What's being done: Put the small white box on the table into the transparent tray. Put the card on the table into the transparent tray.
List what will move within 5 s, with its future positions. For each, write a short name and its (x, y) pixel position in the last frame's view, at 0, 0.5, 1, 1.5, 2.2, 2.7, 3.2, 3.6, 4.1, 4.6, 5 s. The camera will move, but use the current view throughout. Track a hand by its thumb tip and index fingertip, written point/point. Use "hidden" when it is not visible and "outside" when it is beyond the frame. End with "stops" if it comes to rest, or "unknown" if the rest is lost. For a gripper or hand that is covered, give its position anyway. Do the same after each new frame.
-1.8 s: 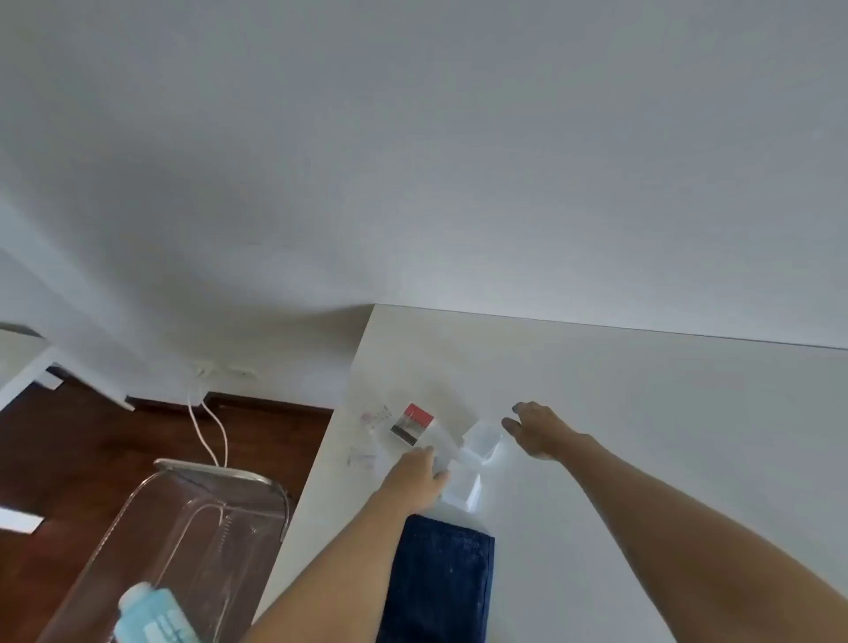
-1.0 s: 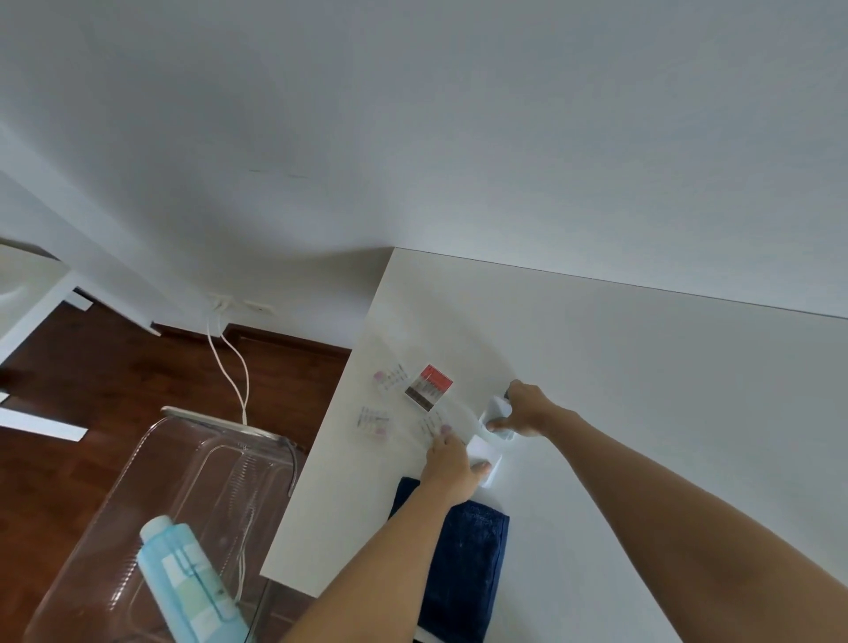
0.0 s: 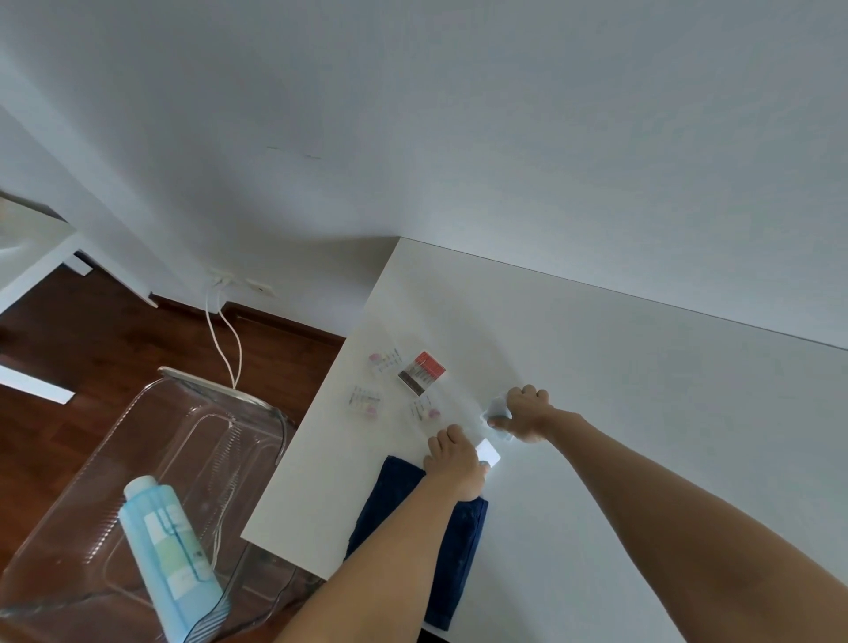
small white box: (486, 455) (451, 435) (257, 412) (162, 447) (211, 421) (191, 414) stops
small white box: (498, 416) (486, 381) (326, 377) (223, 438) (233, 424) (223, 423) stops
left hand: (483, 459)/(453, 430) (449, 438)/(433, 413) (257, 415)/(256, 410) (149, 449)/(153, 452) (205, 419)/(203, 432) (176, 402)/(180, 401) (165, 404)/(179, 406) (133, 412)/(167, 411) (223, 407)/(245, 405) (368, 400)/(363, 369) (377, 414)/(371, 384)
right hand: (489, 416)/(514, 398) (473, 392)/(495, 370) (306, 390)/(330, 368) (202, 443)/(229, 441) (222, 422)/(241, 427) (225, 414)/(225, 423) (221, 408)/(217, 418) (225, 419)/(231, 431) (325, 419)/(310, 423) (423, 368)/(440, 364) (408, 388)/(439, 363)

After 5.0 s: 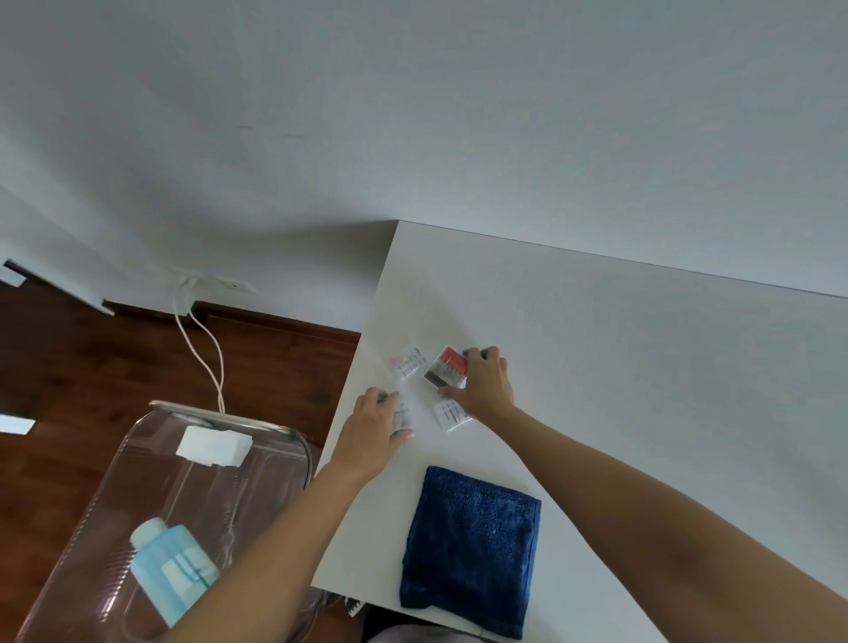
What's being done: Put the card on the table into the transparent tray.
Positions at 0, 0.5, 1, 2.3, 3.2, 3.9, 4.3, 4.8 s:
red and black card case: (447, 369) (441, 371) (288, 445) (280, 461) stops
clear plastic card case: (400, 415) (379, 437) (232, 494) (254, 456) stops
clear plastic card case: (408, 362) (408, 362) (408, 362) (408, 362) (408, 362) (418, 366) (418, 380) (320, 411)
clear plastic card case: (452, 414) (452, 414) (452, 414) (452, 414) (452, 414) (454, 414) (450, 417) (388, 425)
left hand: (411, 424)/(397, 391) (390, 451)/(372, 430) (233, 497)/(226, 487) (248, 466)/(241, 468) (341, 442)/(339, 426) (418, 365)/(404, 351) (421, 389)/(409, 367) (332, 413)/(320, 401)
right hand: (438, 391)/(465, 359) (442, 374)/(456, 365) (292, 441)/(299, 437) (284, 471)/(293, 462) (403, 440)/(404, 432) (442, 423)/(471, 400) (440, 434)/(461, 406) (376, 438)/(390, 422)

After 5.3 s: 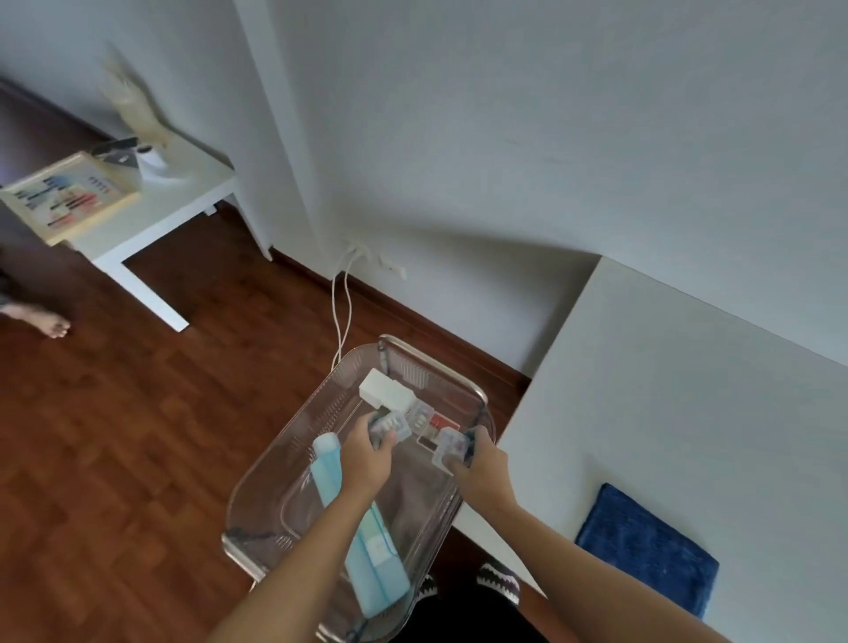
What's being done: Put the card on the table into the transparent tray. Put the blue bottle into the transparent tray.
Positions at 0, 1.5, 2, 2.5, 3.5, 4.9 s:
clear plastic card case: (391, 427) (421, 405) stops
clear plastic card case: (452, 448) (441, 417) stops
light blue bottle: (362, 530) (362, 530) (351, 521) (348, 496) (315, 447) (327, 455)
dark blue towel: (649, 550) (649, 550) (649, 550) (649, 550) (649, 550) (643, 594)
left hand: (390, 431)/(380, 416) (318, 454)/(315, 448) (324, 489)/(326, 494) (334, 464)/(323, 458) (287, 443)/(300, 425) (590, 590)/(582, 548)
right hand: (447, 456)/(457, 440) (410, 462)/(407, 456) (373, 488)/(369, 492) (376, 467)/(373, 470) (354, 430)/(348, 426) (655, 567)/(667, 576)

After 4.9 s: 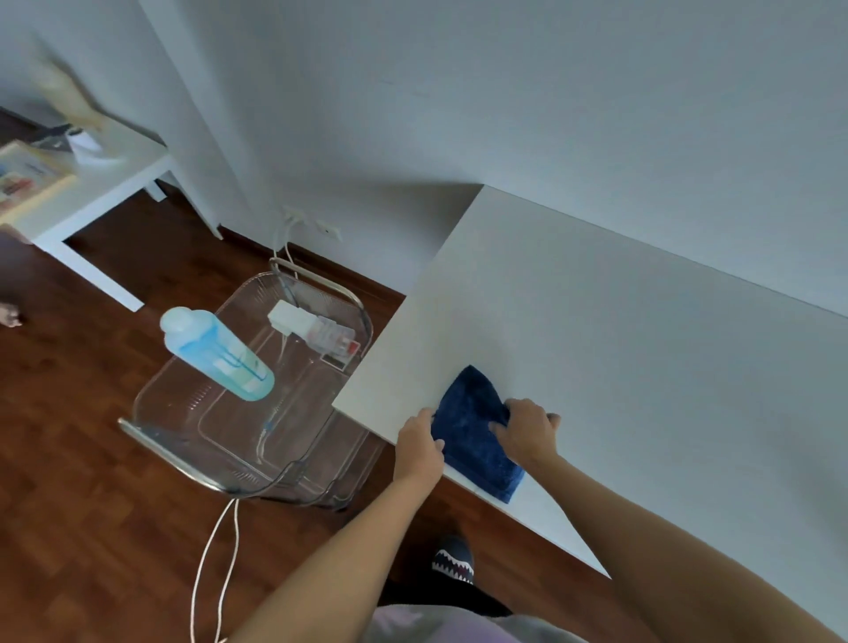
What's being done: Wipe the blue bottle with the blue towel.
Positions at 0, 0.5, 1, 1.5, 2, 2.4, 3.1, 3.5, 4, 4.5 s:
light blue bottle: (219, 354) (219, 354) (212, 348) (202, 341) (204, 347) (207, 351) (201, 337) (192, 334) (196, 342) (195, 343)
dark blue towel: (474, 432) (361, 391) (247, 367) (208, 358) (215, 363) (239, 350) (212, 367) (200, 365) (236, 359) (229, 363)
left hand: (437, 438)/(436, 410) (326, 402)/(324, 402) (185, 311)/(202, 296) (184, 315)/(195, 309) (184, 318)/(193, 310) (183, 320)/(195, 314) (186, 327)/(196, 309) (185, 323)/(181, 313) stops
right hand: (495, 418)/(506, 424) (371, 367)/(375, 361) (241, 333)/(252, 327) (178, 360)/(220, 316) (186, 346)/(204, 320) (203, 315)/(217, 311) (201, 341)/(218, 319) (194, 340)/(209, 325) (210, 315)/(228, 316) (205, 328)/(222, 321)

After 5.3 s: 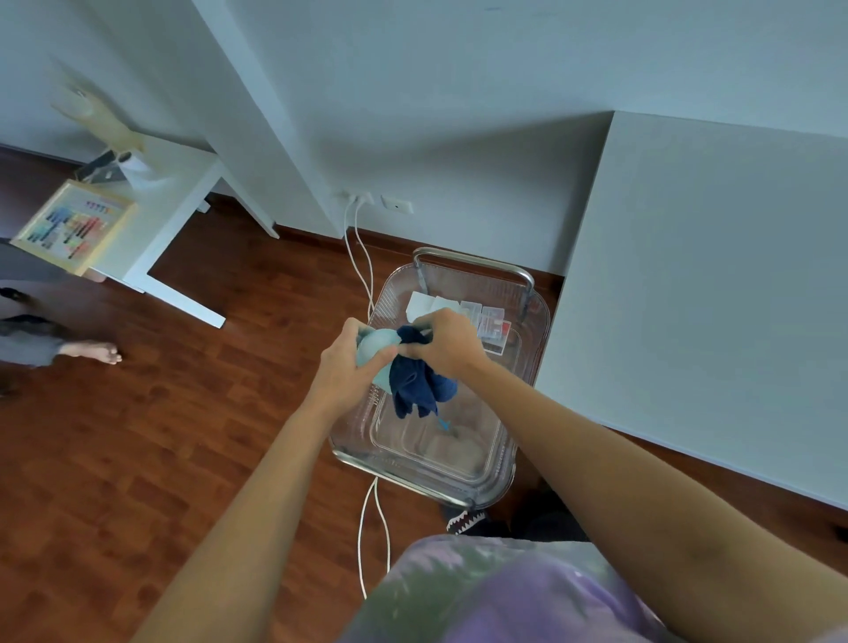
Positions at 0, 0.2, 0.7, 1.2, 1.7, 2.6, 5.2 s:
light blue bottle: (378, 357) (385, 359) (384, 354) (377, 352) (350, 354) (351, 344) (332, 342)
dark blue towel: (419, 377) (424, 369) (418, 370) (402, 385) (427, 366) (466, 401) (479, 387)
left hand: (396, 344)/(376, 339) (393, 353)/(393, 333) (402, 354)/(376, 335) (398, 335)/(374, 327) (311, 327)/(303, 328) (278, 289)/(267, 286) (228, 271)/(239, 266)
right hand: (400, 345)/(403, 332) (413, 339)/(402, 327) (405, 340)/(382, 328) (410, 345)/(394, 347) (434, 327)/(417, 329) (459, 326)/(438, 342) (435, 305)/(423, 336)

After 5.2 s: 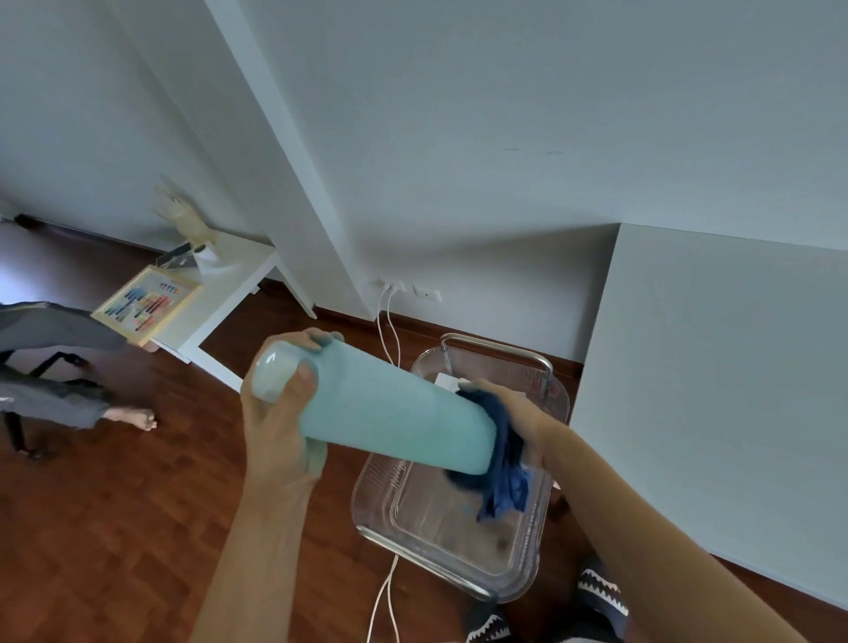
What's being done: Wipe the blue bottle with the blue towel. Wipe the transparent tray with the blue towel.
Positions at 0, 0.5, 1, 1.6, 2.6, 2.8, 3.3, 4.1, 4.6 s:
light blue bottle: (380, 408) (392, 400) (384, 404) (374, 408) (415, 400) (412, 394) (425, 394) stops
dark blue towel: (501, 464) (498, 461) (500, 459) (451, 428) (506, 461) (520, 455) (481, 458) (429, 506) (425, 498)
left hand: (312, 350)/(315, 345) (331, 358)/(310, 340) unknown
right hand: (462, 385)/(450, 412) (481, 390)/(458, 396) (494, 386)/(478, 392) (436, 379)/(411, 373) (505, 411)/(499, 423) (515, 406)/(515, 421) (471, 436)/(477, 449) (434, 555)/(409, 534) (419, 543)/(396, 512)

